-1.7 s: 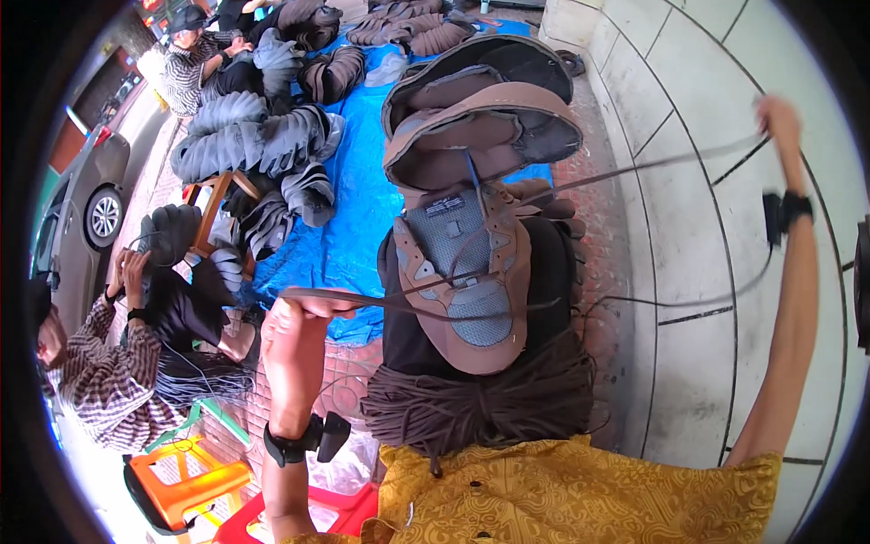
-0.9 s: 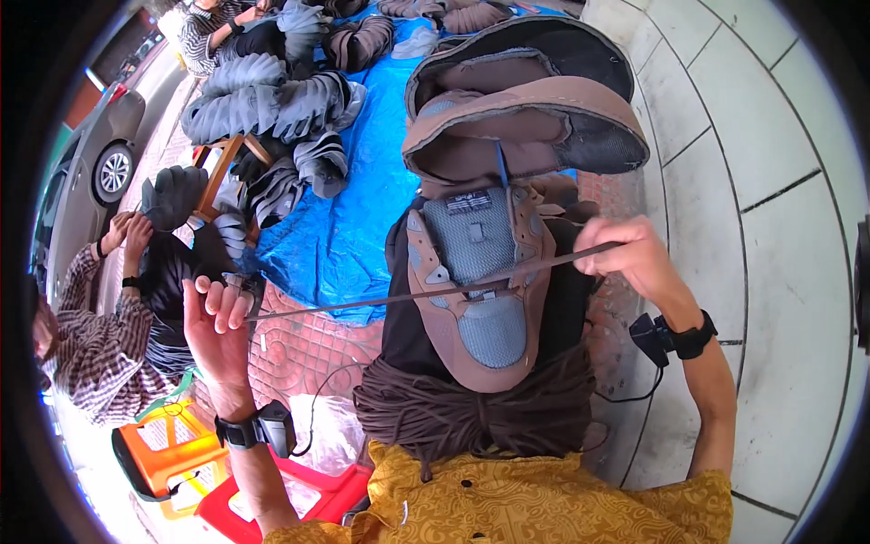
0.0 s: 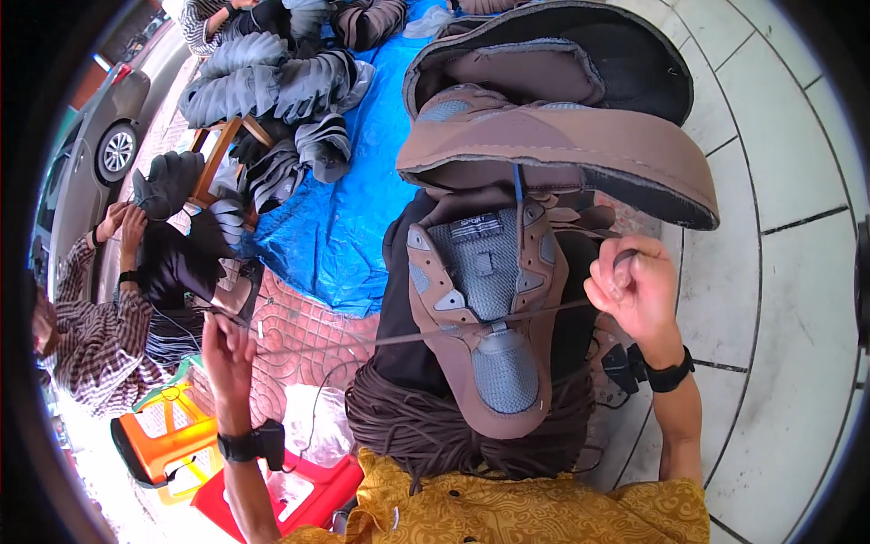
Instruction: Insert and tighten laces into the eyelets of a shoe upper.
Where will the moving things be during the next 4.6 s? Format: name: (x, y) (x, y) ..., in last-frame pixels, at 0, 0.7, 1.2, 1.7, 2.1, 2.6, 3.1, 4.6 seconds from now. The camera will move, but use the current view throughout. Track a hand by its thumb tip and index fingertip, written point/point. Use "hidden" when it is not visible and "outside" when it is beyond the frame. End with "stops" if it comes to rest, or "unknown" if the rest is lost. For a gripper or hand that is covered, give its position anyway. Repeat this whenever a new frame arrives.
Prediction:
brown shoelace: (492, 321) (484, 324) (485, 328) (492, 317) (490, 318) (493, 316) (497, 310) (467, 323)
left hand: (209, 312)/(224, 334) (200, 249)/(232, 244) (117, 288)/(126, 268) (139, 251)/(151, 239) (112, 247)/(121, 234) (126, 239)/(133, 230) (146, 223)/(153, 206) (460, 331)/(459, 324)
right hand: (624, 266)/(628, 286) (663, 255)/(649, 258) (699, 370)/(698, 352) (641, 222)/(640, 221) (669, 220)/(677, 221) (724, 220)/(719, 212) (780, 242)/(777, 238) (482, 328)/(479, 322)

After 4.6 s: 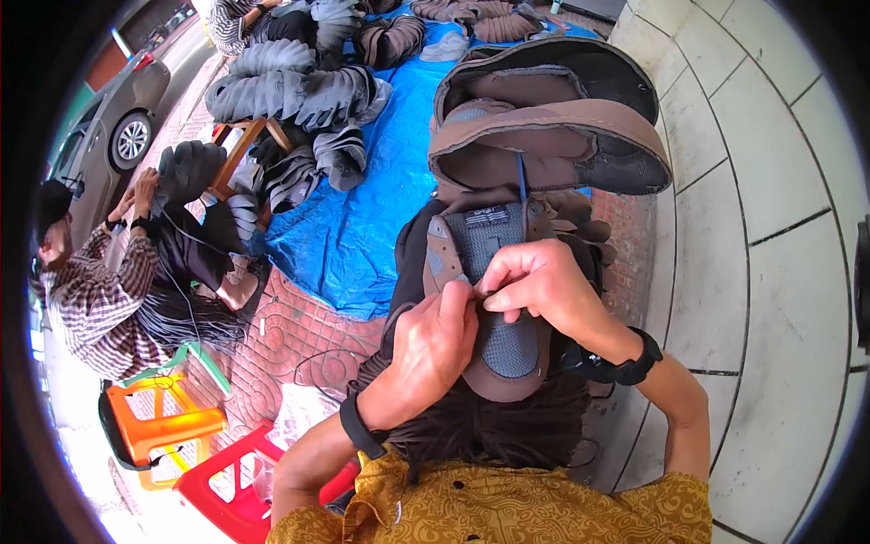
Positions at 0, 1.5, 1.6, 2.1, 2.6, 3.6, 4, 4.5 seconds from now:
brown and grey shoe upper: (495, 291) (487, 292) (485, 288) (478, 289) (477, 283) (490, 289) (489, 293) (498, 288)
brown shoelace: (478, 296) (491, 302) (477, 301) (464, 309) (469, 293) (488, 304) (501, 296) (506, 291)
left hand: (471, 305)/(471, 297) (443, 302)/(434, 301) (439, 295)/(431, 295) (436, 306)/(421, 305) (453, 297)/(436, 292) (484, 282)/(480, 272) (487, 288)/(477, 283) (501, 286)/(500, 283)
right hand: (492, 300)/(489, 296) (518, 301)/(522, 291) (504, 305)/(509, 302) (487, 322)/(490, 318) (483, 319)/(482, 316) (519, 313)/(527, 305) (518, 299)/(526, 295) (520, 295)/(527, 297)

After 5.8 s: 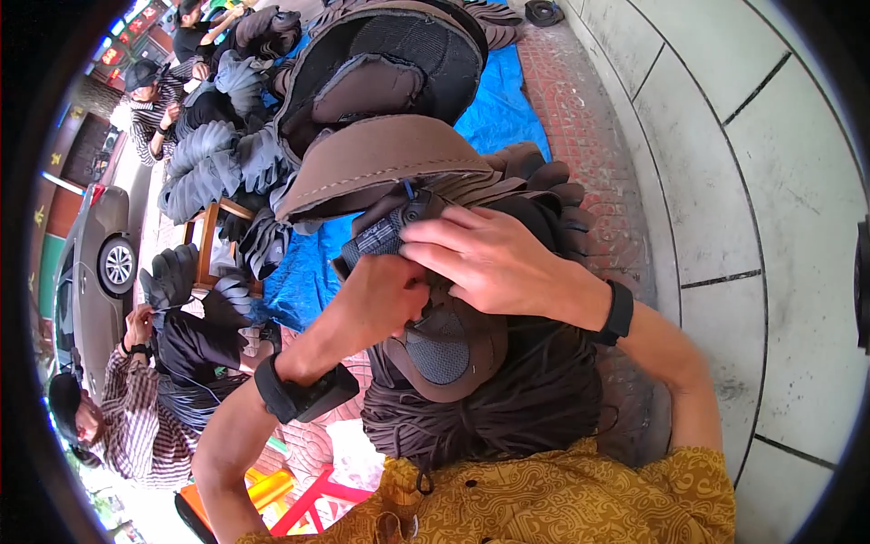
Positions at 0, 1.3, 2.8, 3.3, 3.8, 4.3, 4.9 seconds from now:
brown and grey shoe upper: (438, 296) (428, 295) (417, 294) (426, 278) (420, 291) (427, 296) (425, 297)
brown shoelace: (427, 296) (410, 325) (413, 298) (413, 298) (418, 301) (423, 302) (412, 295)
brown shoe upper with dark lining: (383, 166) (383, 166) (409, 191) (373, 90) (382, 100) stops
left hand: (419, 294)/(415, 307) (401, 364)/(421, 342) (418, 395)/(410, 343) (469, 388)/(481, 357) (398, 329)/(393, 290) (391, 320)/(389, 303) (379, 293)/(386, 276)
right hand: (443, 271)/(428, 256) (417, 341)/(408, 332) (484, 288)/(479, 251) (390, 81)/(364, 39) (474, 221)/(452, 190) (488, 242)/(476, 247) (465, 287)/(450, 275)

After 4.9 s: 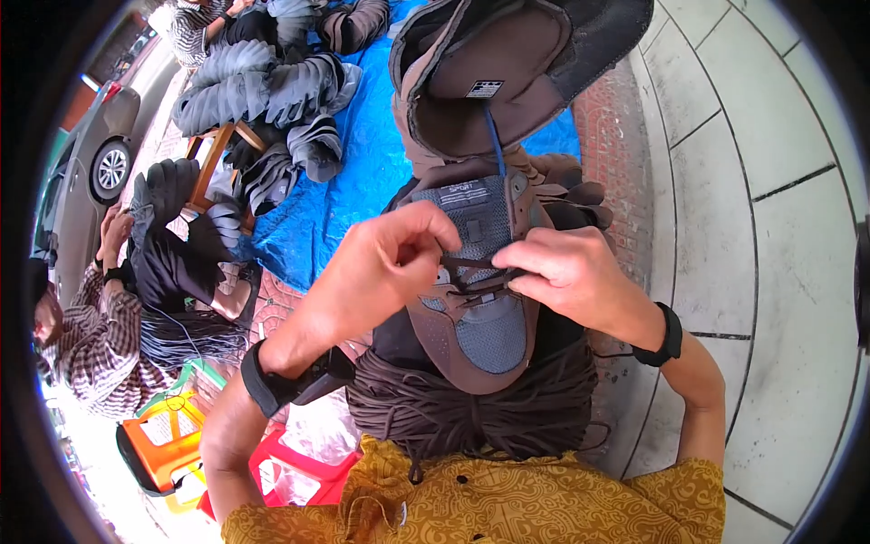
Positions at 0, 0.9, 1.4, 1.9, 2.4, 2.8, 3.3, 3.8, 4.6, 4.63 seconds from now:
brown shoelace: (476, 275) (478, 270) (472, 279) (486, 281) (499, 276) (489, 277) (490, 278) (485, 275) stops
left hand: (432, 262)/(444, 246) (395, 270)/(401, 260) (411, 274)/(433, 265) (447, 312)/(456, 296) (455, 303)/(464, 286) (452, 294)/(455, 286) (450, 316)/(461, 300) (442, 297)/(460, 273) (440, 294)/(449, 281) (441, 295)/(450, 281)
right hand: (518, 280)/(511, 264) (539, 257)/(540, 253) (510, 273)/(521, 271) (505, 275)/(508, 264) (507, 279)/(511, 268) (504, 271)/(502, 252) (506, 276)/(501, 257) (504, 272)/(500, 256) (520, 247)/(522, 239) (521, 248)/(524, 239)

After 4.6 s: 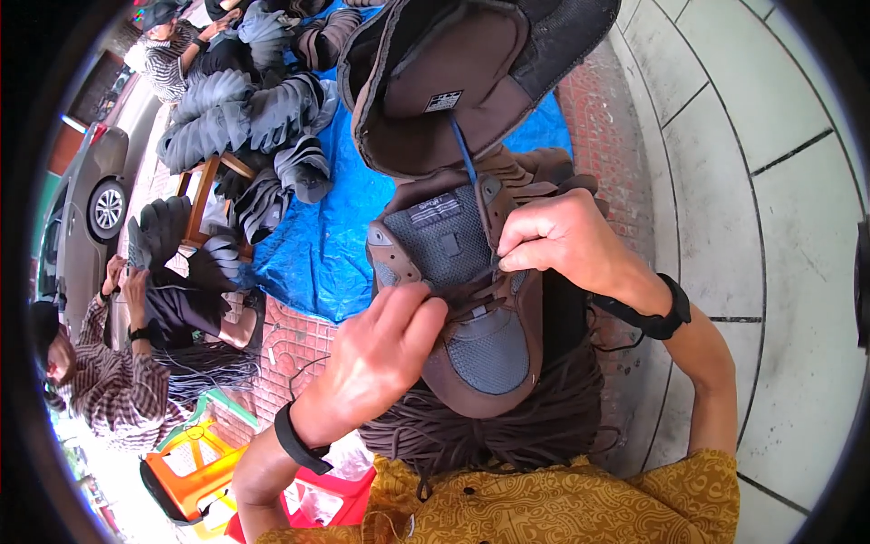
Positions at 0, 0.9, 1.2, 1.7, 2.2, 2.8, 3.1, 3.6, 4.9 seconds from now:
left hand: (428, 321)/(434, 308) (392, 313)/(403, 288) (357, 316)/(374, 286) (335, 313)/(348, 288) (315, 262)/(337, 245) (297, 298)/(307, 283) (227, 259)/(241, 241) (158, 274)/(163, 264) (277, 245)/(286, 241)
right hand: (507, 262)/(509, 252) (536, 246)/(540, 230) (544, 256)/(552, 249) (560, 239)/(564, 231) (564, 207)/(550, 203) (592, 173)/(581, 164) (668, 148)/(655, 127) (698, 149)/(690, 138) (635, 154)/(622, 140)

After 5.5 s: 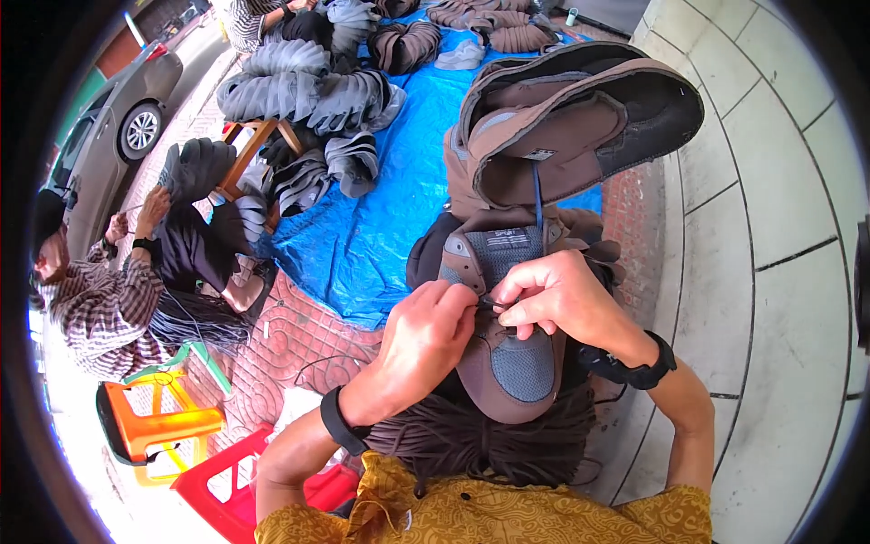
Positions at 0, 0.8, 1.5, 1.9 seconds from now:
brown shoelace: (492, 309) (513, 309) (504, 309) (515, 305)
left hand: (464, 309)/(468, 299) (461, 304)/(448, 302) (463, 296)/(452, 294) (516, 276)/(506, 276)
right hand: (506, 315)/(503, 311) (569, 299)/(561, 296) (539, 296)/(542, 282) (541, 301)/(550, 293)

